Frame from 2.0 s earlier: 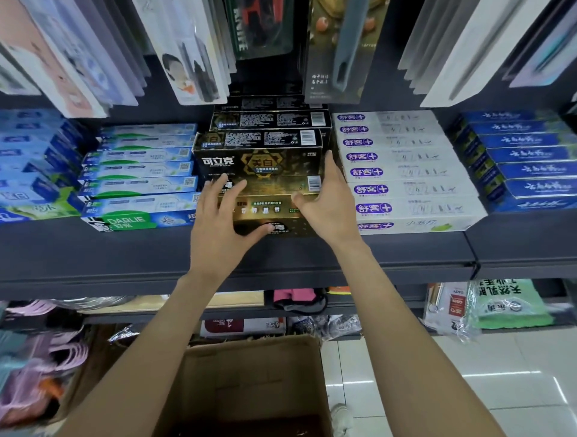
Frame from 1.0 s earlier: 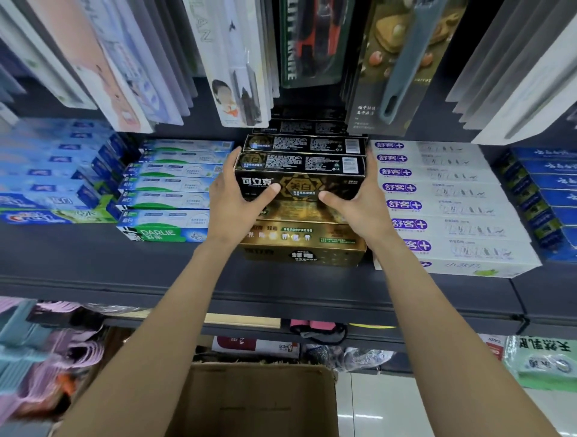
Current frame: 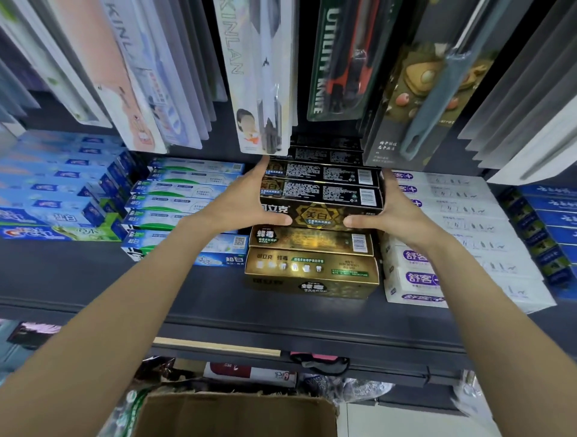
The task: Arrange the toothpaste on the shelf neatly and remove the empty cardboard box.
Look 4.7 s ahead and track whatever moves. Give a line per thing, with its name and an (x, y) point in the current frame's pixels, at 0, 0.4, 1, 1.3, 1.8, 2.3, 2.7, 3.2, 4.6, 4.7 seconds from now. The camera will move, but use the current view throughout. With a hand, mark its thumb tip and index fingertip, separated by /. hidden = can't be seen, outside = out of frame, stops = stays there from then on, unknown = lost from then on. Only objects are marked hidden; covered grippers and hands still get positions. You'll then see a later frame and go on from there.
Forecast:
left hand: (293, 217)/(273, 151) (295, 217)/(270, 153) (286, 227)/(262, 178) (325, 235)/(324, 190) (327, 219)/(322, 179) (316, 231)/(312, 194) (301, 287)/(255, 213) (292, 276)/(252, 201) (175, 253)/(173, 195) (171, 251)/(173, 194)
right hand: (344, 225)/(359, 172) (342, 224)/(361, 169) (373, 231)/(393, 182) (380, 208)/(382, 179) (364, 204)/(364, 172) (418, 220)/(410, 192) (335, 257)/(377, 223) (337, 243)/(381, 216) (181, 215)/(214, 208) (181, 213)/(206, 199)

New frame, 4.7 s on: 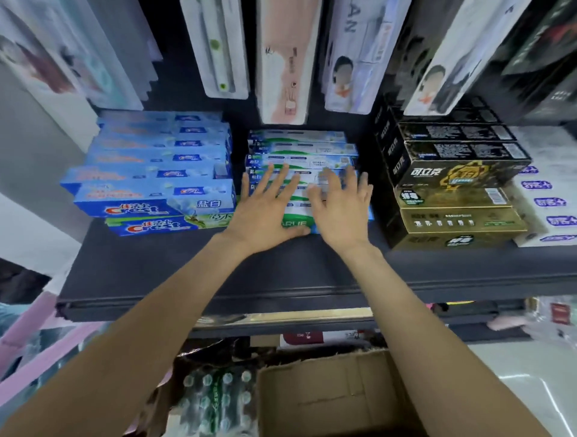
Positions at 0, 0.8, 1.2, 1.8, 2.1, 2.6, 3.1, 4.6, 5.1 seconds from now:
stack of blue Crest toothpaste boxes: (157, 168) (157, 168) (157, 168) (157, 168) (157, 168) (157, 168) (157, 168) (178, 165) (182, 166)
left hand: (311, 227)/(297, 169) (312, 163)/(279, 133) (309, 160)/(274, 131) (305, 157)/(274, 131) (308, 224)/(295, 175) (312, 227)/(292, 164) (314, 227)/(292, 159) (128, 223)/(64, 162) (53, 147)/(39, 117)
right hand: (313, 187)/(326, 170) (319, 159)/(328, 138) (319, 154)/(333, 135) (322, 152)/(332, 134) (349, 239)/(353, 209) (336, 180)/(339, 154) (328, 173)/(336, 150) (209, 199)/(227, 177) (187, 147)/(211, 121)

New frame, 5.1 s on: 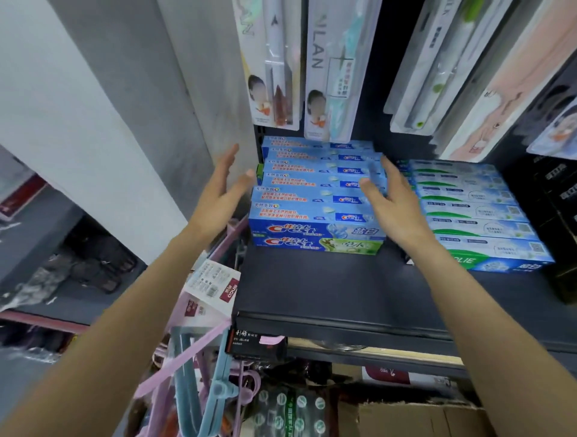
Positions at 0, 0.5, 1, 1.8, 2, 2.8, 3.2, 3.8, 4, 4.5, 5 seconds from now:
stack of blue Crest toothpaste boxes: (320, 189) (317, 189) (316, 189) (314, 188) (313, 189) (314, 188) (313, 185) (312, 187) (312, 186) (309, 215) (309, 215)
empty brown cardboard box: (419, 422) (419, 422) (419, 422) (419, 422) (419, 422) (419, 422) (419, 422) (419, 422) (419, 422) (419, 422) outside
left hand: (253, 169)/(236, 142) (294, 182)/(281, 142) (286, 164)/(278, 143) (250, 191)/(252, 187) (252, 199)/(253, 186) (263, 202)/(258, 187) (262, 203)/(259, 192) (269, 165)/(272, 159) (264, 159)/(275, 167) (302, 378)/(311, 363) outside
right hand: (363, 177)/(380, 153) (340, 177)/(357, 148) (337, 164)/(349, 144) (376, 203)/(389, 178) (369, 208)/(382, 188) (360, 202)/(385, 183) (358, 203)/(371, 181) (342, 196)/(367, 169) (341, 195)/(365, 168) (495, 380)/(472, 357) outside

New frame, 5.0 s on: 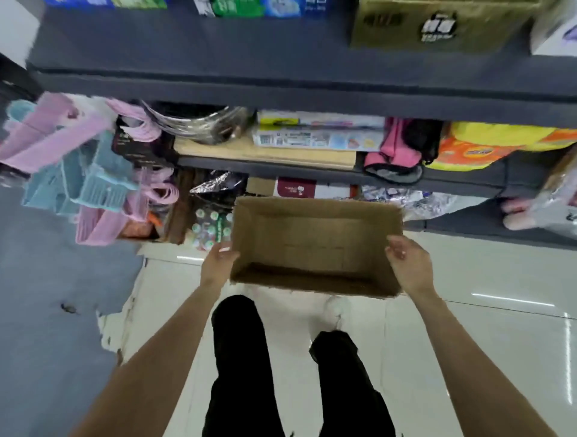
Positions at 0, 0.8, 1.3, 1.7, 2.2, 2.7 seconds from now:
empty brown cardboard box: (316, 247) (307, 260) (271, 379) outside outside outside
left hand: (229, 256)/(235, 252) (304, 351)/(295, 353) outside outside outside outside
right hand: (388, 248)/(390, 238) (431, 315)/(430, 286) outside/(382, 435) outside outside outside

